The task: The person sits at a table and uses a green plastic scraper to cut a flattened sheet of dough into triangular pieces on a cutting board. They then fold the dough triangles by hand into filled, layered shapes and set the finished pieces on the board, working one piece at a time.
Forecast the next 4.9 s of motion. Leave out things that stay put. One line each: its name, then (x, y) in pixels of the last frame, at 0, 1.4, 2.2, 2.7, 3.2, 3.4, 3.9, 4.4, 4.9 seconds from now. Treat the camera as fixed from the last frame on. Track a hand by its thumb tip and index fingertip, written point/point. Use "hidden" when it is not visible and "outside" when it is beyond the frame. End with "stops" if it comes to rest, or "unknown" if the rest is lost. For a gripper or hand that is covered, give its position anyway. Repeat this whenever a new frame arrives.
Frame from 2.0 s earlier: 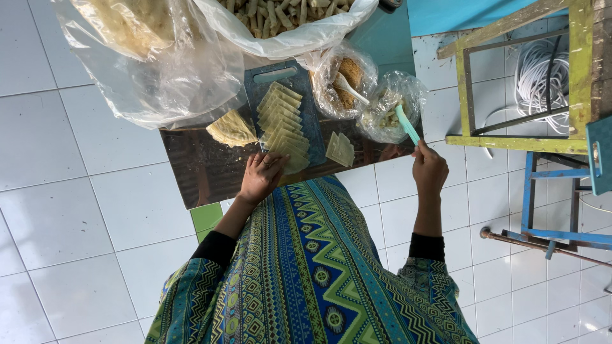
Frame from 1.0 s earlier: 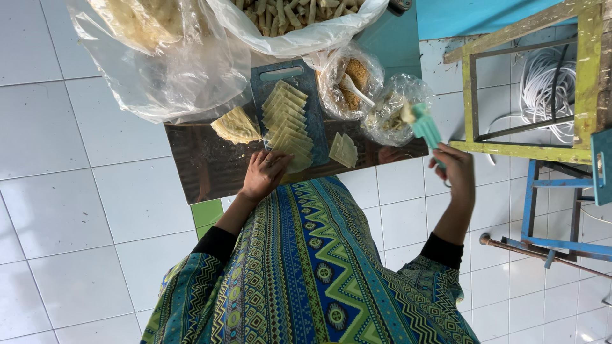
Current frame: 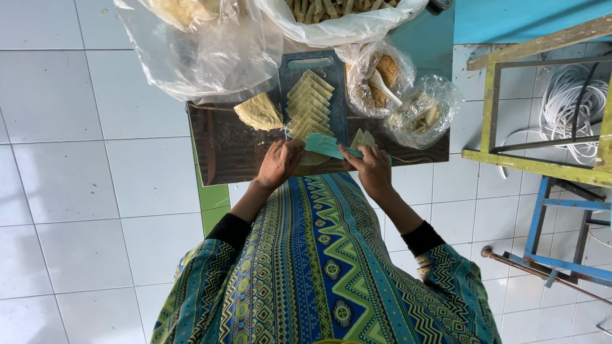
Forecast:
green plastic spatula: (330, 148) (334, 127) (332, 114) (329, 102) (330, 90) (331, 89) (332, 86) (332, 76) (338, 67)
left hand: (301, 153)/(298, 145) (317, 147)/(303, 120) (315, 145)/(309, 135) (310, 140)/(307, 134) (309, 138)/(304, 128) (305, 118)/(302, 107) (305, 102)/(300, 96) stops
right hand: (353, 158)/(340, 146) (338, 131)/(346, 121) (335, 118)/(351, 116) (333, 105)/(348, 103) (331, 93)/(347, 89) (332, 92)/(347, 87) (332, 90)/(347, 85) (333, 81)/(347, 75) (341, 72)/(353, 70)

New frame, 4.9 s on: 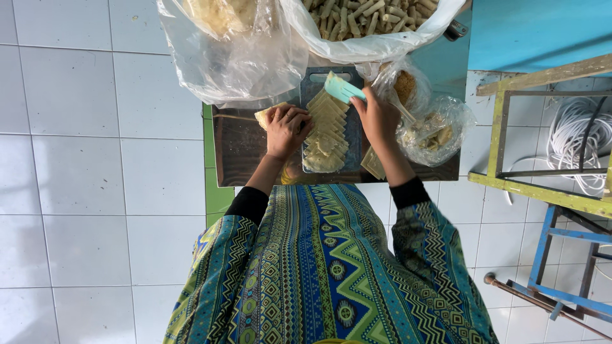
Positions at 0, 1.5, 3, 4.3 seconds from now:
green plastic spatula: (350, 93) (362, 116) (363, 81) (348, 127)
left hand: (312, 124)/(308, 119) (333, 157)/(324, 115) (328, 156)/(316, 115) (324, 156)/(314, 115)
right hand: (353, 98)/(364, 96) (372, 115)/(381, 116) (363, 85)/(376, 83) (354, 134)/(359, 133)

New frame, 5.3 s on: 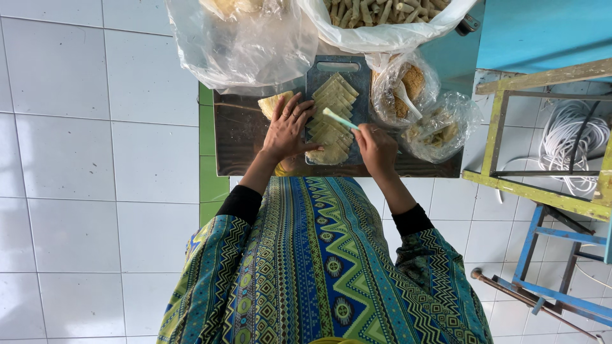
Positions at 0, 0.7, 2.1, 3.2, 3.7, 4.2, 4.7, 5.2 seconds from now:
green plastic spatula: (346, 122) (363, 79) (346, 87) (360, 80) (362, 81) (350, 86) (362, 88) (350, 114)
right hand: (354, 130)/(360, 129) (367, 85)/(376, 85) (348, 94)/(358, 99) (364, 87)/(372, 87) (365, 87)/(374, 91) (354, 90)/(363, 92) (364, 96)/(372, 97) (351, 121)/(356, 129)

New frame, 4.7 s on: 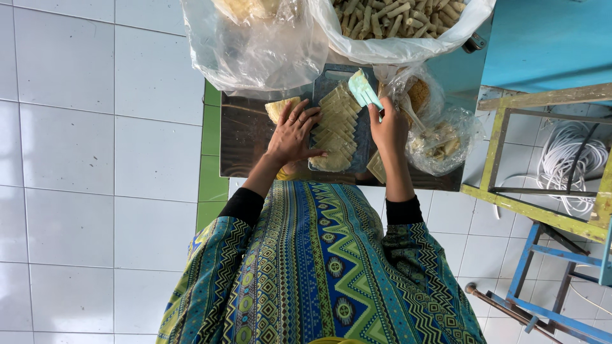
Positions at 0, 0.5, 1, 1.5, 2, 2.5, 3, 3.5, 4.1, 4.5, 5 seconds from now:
green plastic spatula: (368, 96) (355, 121) (366, 118) (357, 145) (356, 163) (376, 167) (358, 169) (362, 170) (351, 176) (423, 170) (359, 187)
right hand: (370, 104)/(378, 105) (356, 128)/(360, 135) (367, 126)/(374, 131) (361, 151)/(368, 153) (358, 171)/(361, 177) (385, 178)/(386, 168) (369, 183)/(354, 170) (371, 184)/(368, 168) (364, 188)/(358, 176) (421, 185)/(420, 175) (363, 196)/(361, 202)

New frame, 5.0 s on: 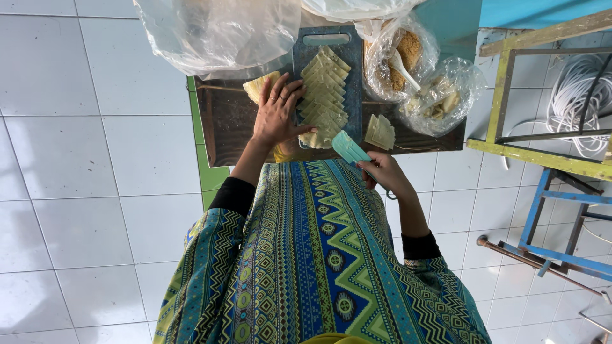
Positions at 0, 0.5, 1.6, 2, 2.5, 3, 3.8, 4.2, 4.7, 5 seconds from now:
green plastic spatula: (355, 154) (345, 148) (426, 105) (477, 97) (473, 103) (451, 117) (440, 124) stops
white plastic spoon: (403, 70) (403, 70) (403, 70) (403, 70) (403, 70) (403, 70) (403, 70) (403, 70) (394, 71) (390, 73)
left hand: (315, 132)/(302, 87) (319, 131)/(307, 85) (319, 131)/(308, 87) (316, 131)/(306, 87) (316, 134)/(303, 90) (314, 136)/(301, 92) (308, 135)/(295, 93) (309, 135)/(296, 91) (308, 134)/(307, 131) (306, 141)/(296, 135)
right hand: (360, 162)/(359, 169) (352, 156)/(348, 162) (411, 113)/(420, 107) (463, 110)/(483, 94) (461, 117)/(479, 99) (447, 130)/(454, 118) (323, 164)/(316, 147) (327, 170)/(327, 151) (401, 85)/(409, 80) (401, 88)/(405, 84)

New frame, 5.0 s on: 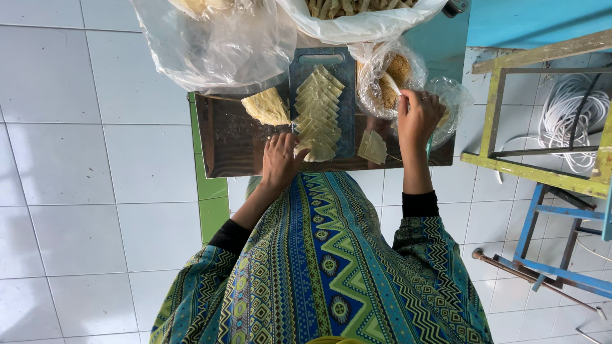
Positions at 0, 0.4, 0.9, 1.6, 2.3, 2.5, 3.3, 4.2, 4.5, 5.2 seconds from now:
white plastic spoon: (391, 84) (383, 97) (397, 92) (393, 88) (400, 84) (399, 84) (359, 139) (337, 149) (360, 137) (408, 94)
left hand: (307, 150)/(297, 144) (303, 151)/(294, 149) (301, 155)/(294, 149) (314, 148)/(308, 141) (311, 144)/(307, 135) (313, 141)/(309, 130) (323, 145)/(316, 137) (324, 154)/(320, 134) (322, 151)/(321, 130) (325, 153)/(327, 129)
right hand: (401, 98)/(404, 94) (394, 108)/(395, 103) (407, 105)/(408, 100) (393, 107)/(395, 96) (405, 99)/(405, 92) (406, 95)/(408, 89) (375, 154)/(373, 147) (353, 162)/(354, 156) (374, 150)/(373, 144) (344, 149)/(356, 146)

